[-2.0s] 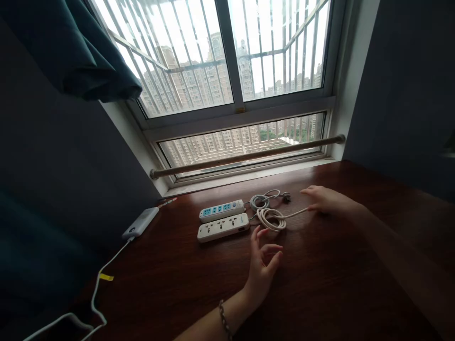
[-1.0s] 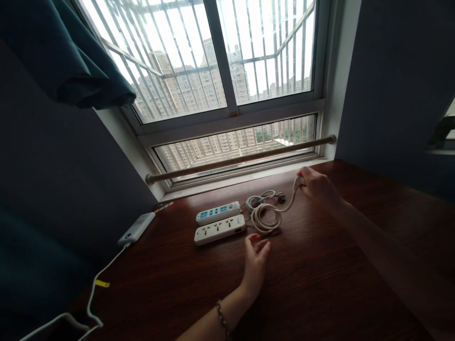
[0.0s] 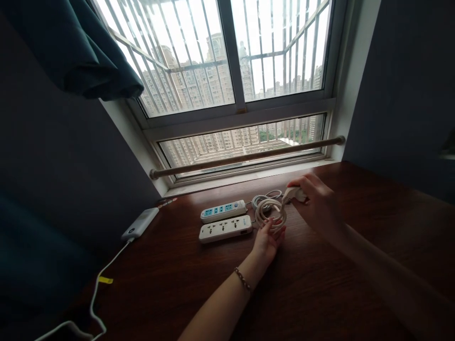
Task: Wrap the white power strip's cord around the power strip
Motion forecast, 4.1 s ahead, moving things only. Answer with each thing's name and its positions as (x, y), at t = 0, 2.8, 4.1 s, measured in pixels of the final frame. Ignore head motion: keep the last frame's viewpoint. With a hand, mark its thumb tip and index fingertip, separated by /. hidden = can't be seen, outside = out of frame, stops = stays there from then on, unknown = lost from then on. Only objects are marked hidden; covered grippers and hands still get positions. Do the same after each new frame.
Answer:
left hand: (273, 219)/(273, 218) (270, 219)/(271, 221) (273, 219)/(283, 222)
right hand: (293, 194)/(289, 188) (287, 188)/(280, 182) (435, 175)/(391, 193)

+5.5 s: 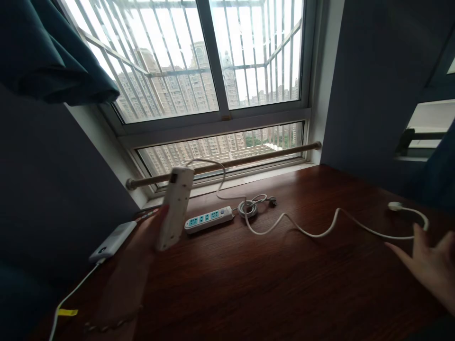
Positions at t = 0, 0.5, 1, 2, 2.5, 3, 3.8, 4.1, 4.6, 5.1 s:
white power strip with cord: (175, 208) (152, 187) (199, 204) (189, 208) (212, 215) (218, 189) (216, 188) (197, 170) (228, 192) (237, 185)
left hand: (169, 208)/(180, 207) (159, 190)/(165, 184) (171, 194)/(208, 203) (169, 196)/(203, 204) (200, 221)/(207, 224) (219, 211)/(204, 187) (215, 198)/(222, 199) (209, 184)/(186, 176) (221, 198)/(221, 180) (234, 199)/(225, 176)

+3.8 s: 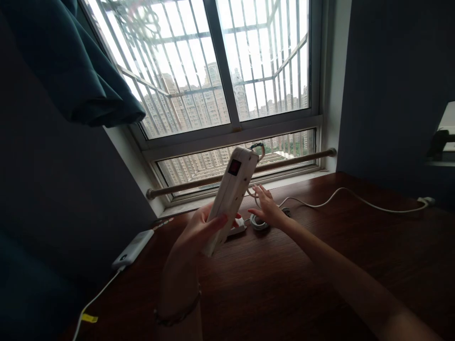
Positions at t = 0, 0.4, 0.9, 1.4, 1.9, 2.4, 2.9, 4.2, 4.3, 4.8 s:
white power strip with cord: (229, 200) (211, 182) (241, 204) (250, 197) (226, 196) (260, 216) (258, 197) (252, 206) (256, 215) (285, 225)
left hand: (229, 212)/(235, 211) (223, 196)/(201, 188) (234, 210)/(234, 192) (247, 212)/(238, 188) (227, 205)/(216, 196) (253, 218)/(258, 203) (257, 215)/(245, 192) (256, 220)/(247, 210) (260, 223)/(256, 214) (264, 231)/(277, 210)
right hand: (249, 208)/(251, 190) (250, 218)/(245, 214) (269, 185)/(264, 180) (258, 195)/(256, 200) (249, 227)/(254, 231) (263, 200)/(266, 200) (259, 197)/(256, 204) (265, 214)/(267, 216) (261, 215)/(262, 215) (279, 197)/(277, 199)

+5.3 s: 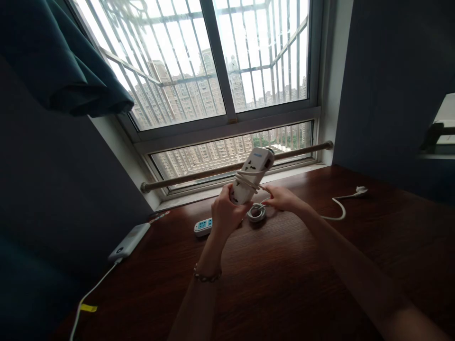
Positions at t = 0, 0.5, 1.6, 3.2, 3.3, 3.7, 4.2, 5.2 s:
white power strip with cord: (249, 179) (230, 187) (253, 176) (265, 179) (235, 169) (209, 176) (258, 191) (298, 237)
left hand: (250, 201)/(237, 186) (237, 202)/(225, 196) (258, 204)/(242, 175) (265, 213)/(253, 184) (245, 195)/(234, 182) (220, 191)/(199, 182) (265, 208)/(264, 205) (273, 251)/(287, 228)
right hand: (267, 205)/(266, 199) (265, 195)/(270, 195) (260, 199)/(263, 196) (258, 193)/(251, 189) (255, 196)/(248, 186) (254, 206)/(247, 200) (279, 181)/(288, 180) (289, 194)/(300, 198)

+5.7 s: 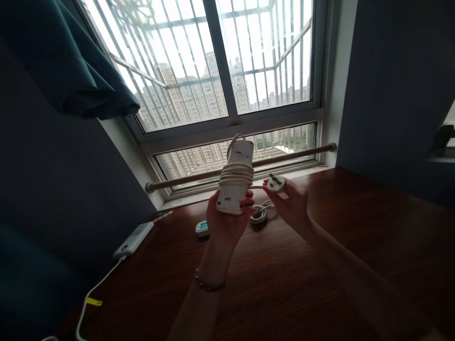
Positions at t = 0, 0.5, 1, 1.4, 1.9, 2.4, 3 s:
white power strip with cord: (236, 176) (242, 182) (245, 177) (243, 179) (248, 182) (249, 183) (293, 197)
right hand: (265, 188)/(266, 184) (255, 200)/(256, 200) (260, 194)/(266, 200) (255, 202)/(260, 199) (257, 204)/(264, 169) (249, 204)/(268, 171) (303, 217)/(299, 217)

